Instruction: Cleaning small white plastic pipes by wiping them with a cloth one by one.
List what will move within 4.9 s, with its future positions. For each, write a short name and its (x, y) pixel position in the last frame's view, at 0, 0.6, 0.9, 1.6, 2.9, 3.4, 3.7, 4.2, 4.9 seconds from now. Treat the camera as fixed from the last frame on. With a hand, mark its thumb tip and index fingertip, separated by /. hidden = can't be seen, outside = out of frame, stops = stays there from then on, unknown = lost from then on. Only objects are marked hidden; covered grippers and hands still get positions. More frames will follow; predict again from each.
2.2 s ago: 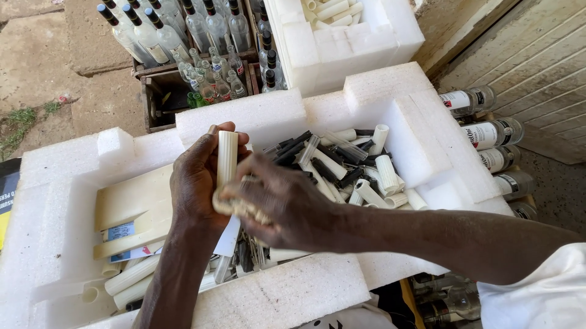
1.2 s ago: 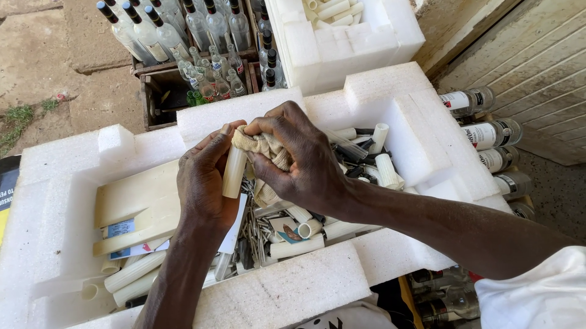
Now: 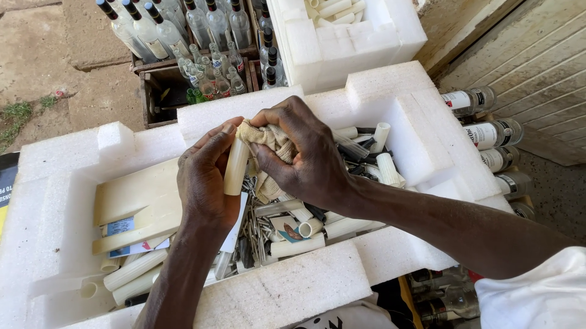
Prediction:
beige cloth: (268, 148) (260, 171) (260, 154) (268, 153) (261, 157) (267, 143) (246, 200) (253, 188) (278, 131)
ribbed white plastic pipe: (236, 164) (232, 158) (232, 161) (237, 162) (236, 161) (236, 162) (234, 156) (230, 160) (242, 154)
right hand: (255, 144)/(252, 125) (244, 178)/(241, 152) (248, 163)/(246, 140) (256, 149)/(253, 128) (248, 162)/(249, 141) (253, 148)/(253, 129) (238, 211)/(230, 187) (242, 195)/(238, 175) (269, 138)/(267, 105)

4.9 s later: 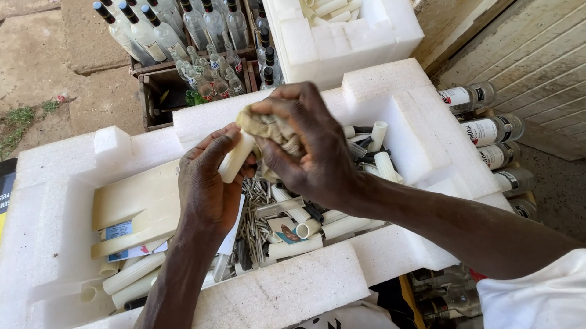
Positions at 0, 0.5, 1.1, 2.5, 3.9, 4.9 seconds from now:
beige cloth: (271, 133) (275, 139) (293, 129) (292, 124) (294, 125) (303, 134)
ribbed white plastic pipe: (237, 156) (245, 161) (274, 135) (271, 160) (270, 152) (236, 125)
left hand: (237, 134)/(244, 130) (255, 146)/(247, 120) (270, 144)/(270, 135) (281, 167)/(280, 137) (281, 160)/(275, 142) (239, 136)/(225, 112)
right hand: (262, 141)/(259, 108) (259, 137)/(253, 115) (285, 105)/(275, 98) (273, 118)/(283, 117) (279, 115)/(283, 110) (291, 87)/(290, 115)

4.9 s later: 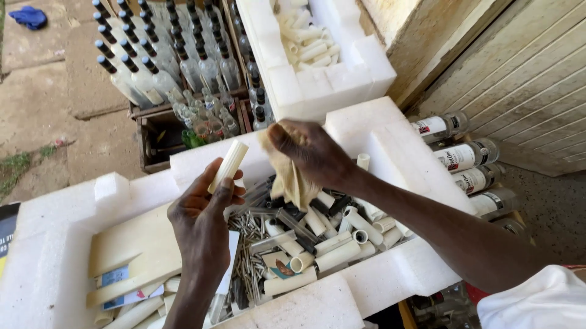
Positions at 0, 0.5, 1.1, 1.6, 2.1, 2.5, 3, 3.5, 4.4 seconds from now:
beige cloth: (288, 174) (287, 187) (343, 41) (339, 62) (375, 26) (404, 162) (322, 196) (326, 201) (330, 214)
ribbed white plastic pipe: (228, 167) (236, 171) outside (318, 44) hidden hidden hidden hidden hidden
ribbed white plastic pipe: hidden hidden (310, 191) (310, 191) (310, 191) (310, 191) (310, 191) (297, 193) (269, 197)
clear plastic tube: hidden hidden hidden hidden hidden hidden (295, 176) (282, 181) (252, 187)
left hand: (230, 179)/(218, 156) (243, 185)/(228, 162) (244, 183)/(239, 171) (249, 183)/(247, 177) (256, 188)/(254, 182) (267, 197)/(266, 185) (268, 196)/(268, 183) (269, 193)/(268, 182) (264, 189)/(260, 173)
right hand: (274, 136)/(277, 156) (261, 164)/(253, 151) outside/(349, 3) (333, 29)/(332, 26) outside (363, 147)/(364, 157) (318, 207)/(315, 188) (302, 200)/(297, 182) (302, 211)/(290, 202)

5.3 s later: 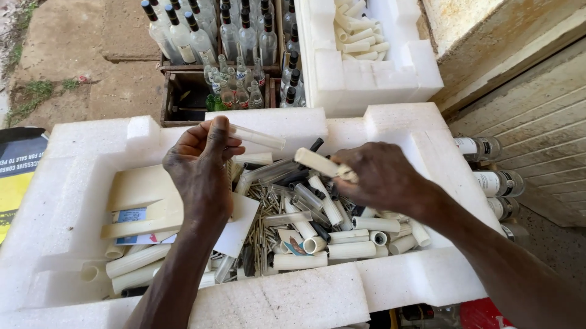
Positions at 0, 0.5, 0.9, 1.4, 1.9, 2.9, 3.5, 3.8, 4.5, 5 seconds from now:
beige cloth: (348, 175) (360, 192) (359, 144) (264, 155) (299, 128) (279, 177) (305, 136) (283, 162) (301, 145) (332, 122)
ribbed white plastic pipe: (320, 164) (317, 153) (288, 161) (280, 168) (272, 174) (265, 171) (263, 173) (256, 178) (265, 171) (270, 167)
left hand: (225, 116)/(226, 125) (314, 152)/(314, 142) (283, 147)/(300, 153) (252, 143)/(264, 148) (270, 160)/(282, 138) (258, 151)/(275, 130) (263, 151)/(271, 132) (256, 145)/(272, 132) (237, 133)/(277, 134) (255, 141)/(282, 133)
right hand: (336, 179)/(347, 178) (331, 181)/(312, 170) (352, 123)/(343, 108) (251, 164)/(256, 122) (296, 133)/(301, 105) (268, 194)/(280, 160) (303, 135)/(306, 106) (266, 181)/(263, 143) (290, 156)/(291, 123) (327, 120)/(330, 93)

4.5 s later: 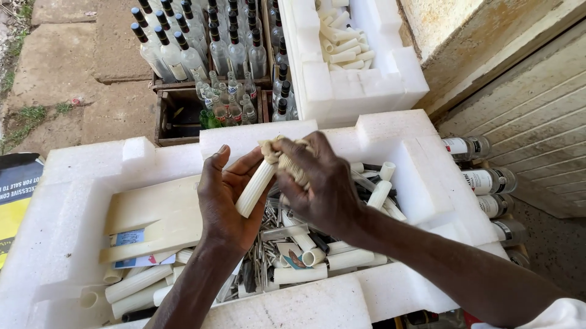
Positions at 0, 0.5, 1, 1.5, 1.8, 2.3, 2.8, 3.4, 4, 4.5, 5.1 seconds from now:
beige cloth: (289, 160) (318, 136) (291, 161) (295, 156) (255, 207) (291, 164) (290, 167) (288, 159) (284, 210) (301, 172) (292, 168)
ribbed white plastic pipe: (256, 187) (261, 183) (258, 184) (260, 183) (260, 174) (260, 188) (260, 193) (257, 184) (272, 178) (262, 181) (253, 180)
left hand: (227, 152)/(267, 149) (244, 158)/(271, 148) (247, 178)/(258, 145) (256, 179)/(257, 139) (252, 175)/(255, 138) (248, 170)/(264, 146) (232, 152)/(266, 142) (221, 154)/(256, 138) (245, 168)/(239, 126) (221, 159)/(234, 130) (213, 156)/(234, 130)
right hand: (279, 171)/(278, 139) (314, 134)/(314, 108) (284, 168)/(274, 142) (292, 158)/(284, 133) (255, 223)/(239, 198) (284, 170)/(277, 148) (284, 172)/(275, 150) (274, 156)/(278, 141) (266, 210)/(248, 194) (276, 170)/(280, 152) (281, 150)/(289, 141)

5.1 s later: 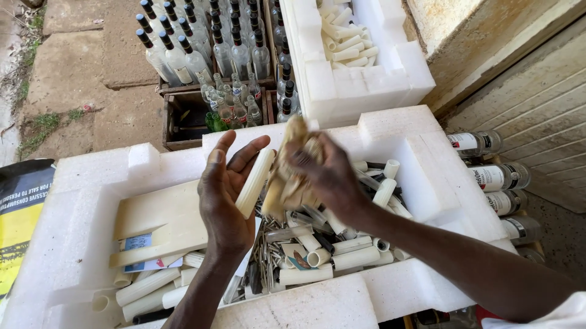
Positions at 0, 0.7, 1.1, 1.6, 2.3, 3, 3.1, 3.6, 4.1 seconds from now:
beige cloth: (293, 169) (261, 215) (313, 147) (261, 204) (281, 179) (269, 199) (269, 229) (286, 255) (351, 111)
ribbed white plastic pipe: (255, 183) (260, 174) (260, 179) (256, 172) (262, 195) (257, 193) (245, 181) (251, 182) (361, 48)
left hand: (213, 160)/(234, 133) (197, 158)/(237, 136) (257, 167)/(261, 145) (248, 153)/(258, 147) (249, 160)/(257, 148) (242, 153)/(256, 147) (229, 151)/(242, 144) (224, 156)/(229, 142) (280, 171)/(276, 155)
right hand: (280, 152)/(289, 142) (250, 219)/(233, 193) (317, 123)/(307, 111) (256, 226)/(249, 205) (267, 176)/(263, 156) (264, 204)/(256, 197) (255, 237)/(251, 233) (253, 216)/(256, 234) (356, 61)/(349, 74)

